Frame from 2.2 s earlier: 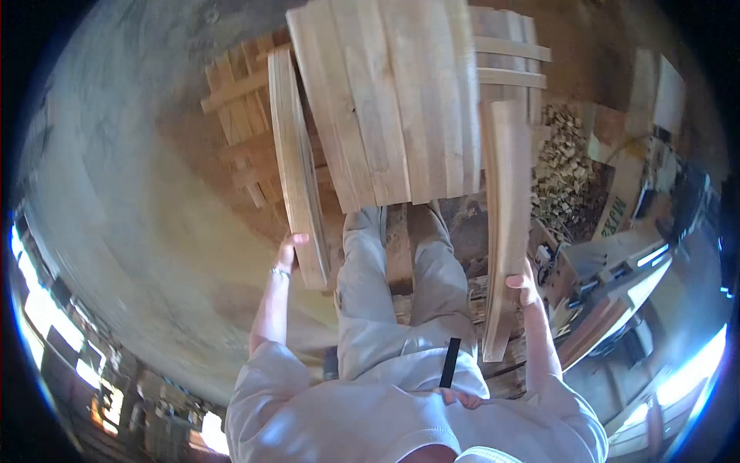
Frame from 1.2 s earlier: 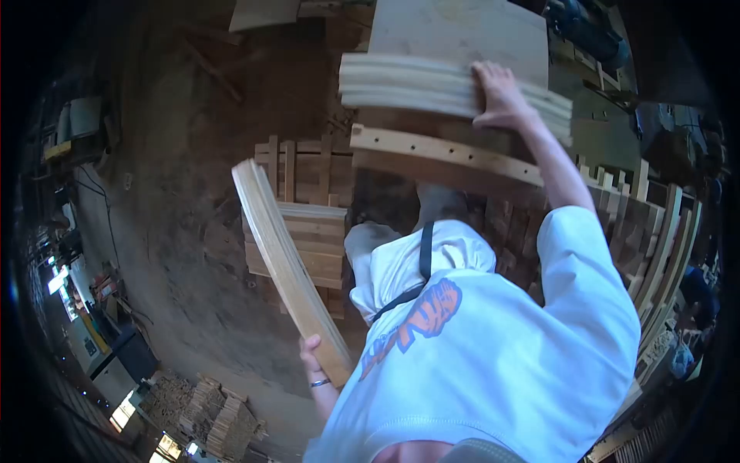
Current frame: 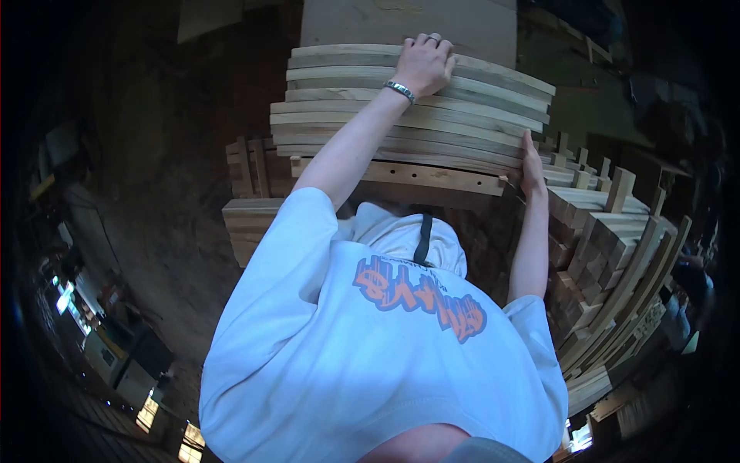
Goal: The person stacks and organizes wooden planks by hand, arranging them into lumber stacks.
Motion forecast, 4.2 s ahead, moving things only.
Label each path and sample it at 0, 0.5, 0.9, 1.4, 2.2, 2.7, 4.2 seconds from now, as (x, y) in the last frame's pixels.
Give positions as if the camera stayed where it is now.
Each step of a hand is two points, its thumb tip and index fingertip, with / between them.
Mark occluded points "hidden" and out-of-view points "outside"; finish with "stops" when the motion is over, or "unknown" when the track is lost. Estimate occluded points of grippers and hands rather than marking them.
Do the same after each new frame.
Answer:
bundle of curved wooden slats: (399, 139) (402, 133) (401, 131) (401, 131) (412, 55) outside (402, 104)
bundle of curved wooden slats: (419, 79) (419, 83) (408, 82) (406, 76) (418, 10) outside (412, 49)
wooden sliding saw table: (407, 58) (407, 58) (407, 58) (407, 58) outside outside (414, 39)
left hand: (455, 62)/(446, 48) (275, 102)/(290, 100) (281, 46)/(299, 55) (289, 68)/(283, 74) outside outside (432, 68)/(436, 27)
right hand: (527, 130)/(513, 133) (538, 128)/(518, 128) (541, 78)/(523, 82) (543, 95)/(539, 100) (392, 69)/(414, 46) outside (495, 60)/(524, 68)

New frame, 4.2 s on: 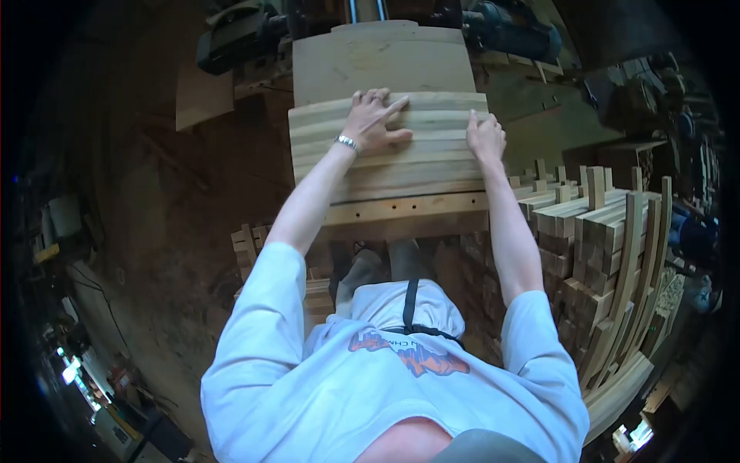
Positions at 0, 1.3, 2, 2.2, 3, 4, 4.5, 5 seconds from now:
bundle of curved wooden slats: (391, 174) (593, 384) (612, 382) (612, 386) (608, 405) (609, 401) hidden hidden
bundle of curved wooden slats: (388, 122) (619, 305) (618, 353) (618, 356) (613, 369) (616, 371) hidden hidden
left hand: (409, 135)/(405, 97) (568, 411)/(629, 331) (639, 376)/(632, 369) (638, 370)/(630, 354) (615, 398)/(615, 378) (609, 393)/(611, 382) (478, 395)/(484, 375) (310, 377)/(303, 372)
right hand: (459, 113)/(485, 113) (610, 393)/(618, 345) (627, 396)/(630, 372) (622, 411)/(619, 390) outside/(564, 462) (524, 412)/(506, 412) unknown

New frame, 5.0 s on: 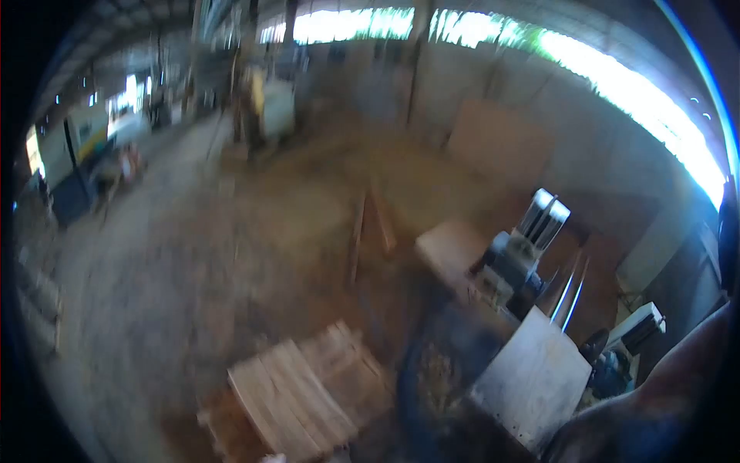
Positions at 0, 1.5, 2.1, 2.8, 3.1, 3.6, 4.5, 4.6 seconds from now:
bundle of curved wooden slats: hidden (344, 395) (516, 388) (559, 399) (523, 418) (538, 412) (549, 410) (548, 410)
bundle of curved wooden slats: hidden (253, 423) (293, 421) (545, 377) (543, 391) stops
left hand: (298, 456)/(290, 445) (258, 421)/(260, 423) (311, 462)/(292, 420) (560, 389)/(577, 365) (562, 402)/(576, 380) (499, 356)/(486, 360) (545, 353)/(546, 339) (559, 376)/(564, 366)
right hand: (675, 335)/(690, 320) (345, 413)/(354, 407) (521, 429)/(552, 392) (556, 414)/(569, 401) (580, 435)/(574, 440) (581, 438)/(568, 442) (573, 404)/(584, 398) (533, 411)/(549, 397)

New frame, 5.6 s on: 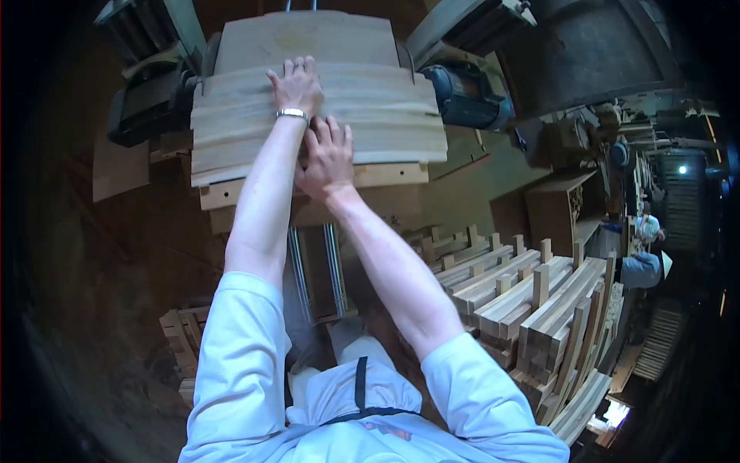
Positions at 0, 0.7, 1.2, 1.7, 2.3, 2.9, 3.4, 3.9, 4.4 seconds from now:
bundle of curved wooden slats: (318, 145) (312, 84) (306, 58) (321, 234) (340, 341) (367, 302) (431, 426) (439, 455) (469, 462)
bundle of curved wooden slats: (314, 93) (310, 50) (306, 34) (314, 164) (316, 268) (324, 335) (512, 424) (583, 422) (572, 417)
wooden sliding saw table: (312, 87) (310, 47) (306, 33) (311, 148) (304, 220) stops
left hand: (314, 77)/(307, 60) (316, 30)/(308, 21) (319, 17)/(310, 5) (326, 157)/(319, 129) (340, 303)/(342, 254) (312, 429)/(264, 385) outside/(478, 433) (609, 419)/(599, 415) (586, 420)/(577, 409)
right hand: (292, 159)/(306, 125) (292, 94)/(305, 67) (289, 74)/(307, 47) (302, 247)/(316, 215) (418, 244)/(442, 228) (355, 332)/(333, 293) (412, 455)/(449, 411) outside/(445, 456) outside

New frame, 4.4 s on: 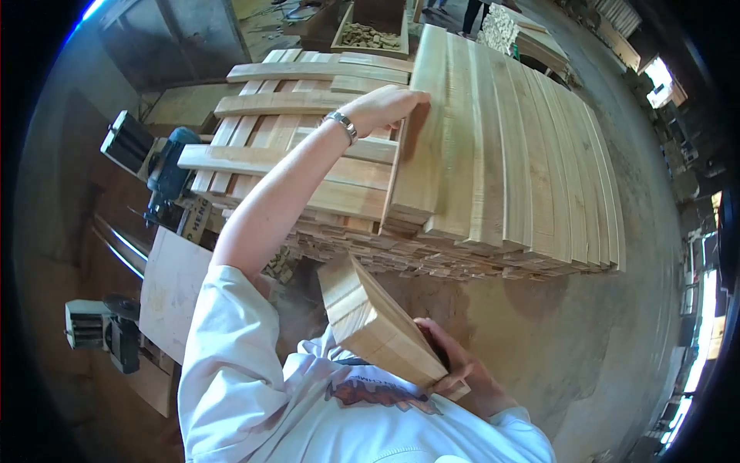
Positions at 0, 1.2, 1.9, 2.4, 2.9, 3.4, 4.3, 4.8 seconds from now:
bundle of curved wooden slats: (387, 330) (412, 146) hidden hidden hidden hidden hidden hidden
bundle of curved wooden slats: (421, 127) (442, 147) hidden hidden hidden hidden hidden hidden
bundle of curved wooden slats: hidden hidden (323, 433) (323, 433) (316, 435) (265, 462) (219, 333) (246, 340)
bundle of curved wooden slats: hidden hidden (369, 441) (369, 441) (375, 443) outside (174, 349) (205, 323)
left hand: (432, 97)/(419, 112) (399, 102)/(393, 117) (352, 426)/(354, 426) (388, 442)/(397, 436) (368, 453)/(371, 449) outside (177, 371)/(144, 349) (199, 319)/(179, 301)
right hand: (431, 392)/(412, 322) (407, 37)/(413, 20) (210, 372)/(196, 367) (314, 436)/(310, 427) (320, 439)/(320, 432) outside/(252, 452) (219, 359)/(191, 335) (219, 253)/(226, 237)

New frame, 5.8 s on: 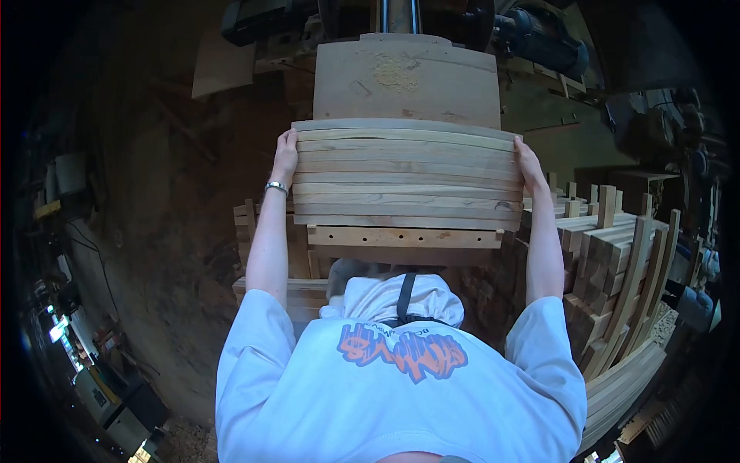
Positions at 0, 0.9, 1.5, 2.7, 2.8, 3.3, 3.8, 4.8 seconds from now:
bundle of curved wooden slats: (407, 201) (413, 127) (412, 27) (413, 34) (414, 60) (414, 176) (429, 202) (483, 344)
bundle of curved wooden slats: (405, 148) (412, 81) outside (410, 7) (411, 27) (414, 124) (417, 119) (635, 363)
wooden sliding saw table: (407, 127) (409, 68) outside (408, 4) (409, 20) (406, 118) stops
left hand: (294, 128)/(298, 132) (425, 67)/(414, 49) outside outside (422, 13)/(416, 4) (429, 136)/(430, 107) (403, 151)/(421, 93) (652, 387)/(649, 368)
right hand: (515, 137)/(505, 141) (400, 141)/(416, 119) (403, 28)/(415, 13) (393, 43)/(418, 20) (394, 70)/(420, 44) (493, 133)/(517, 134) (410, 220)/(433, 170) (455, 372)/(495, 356)

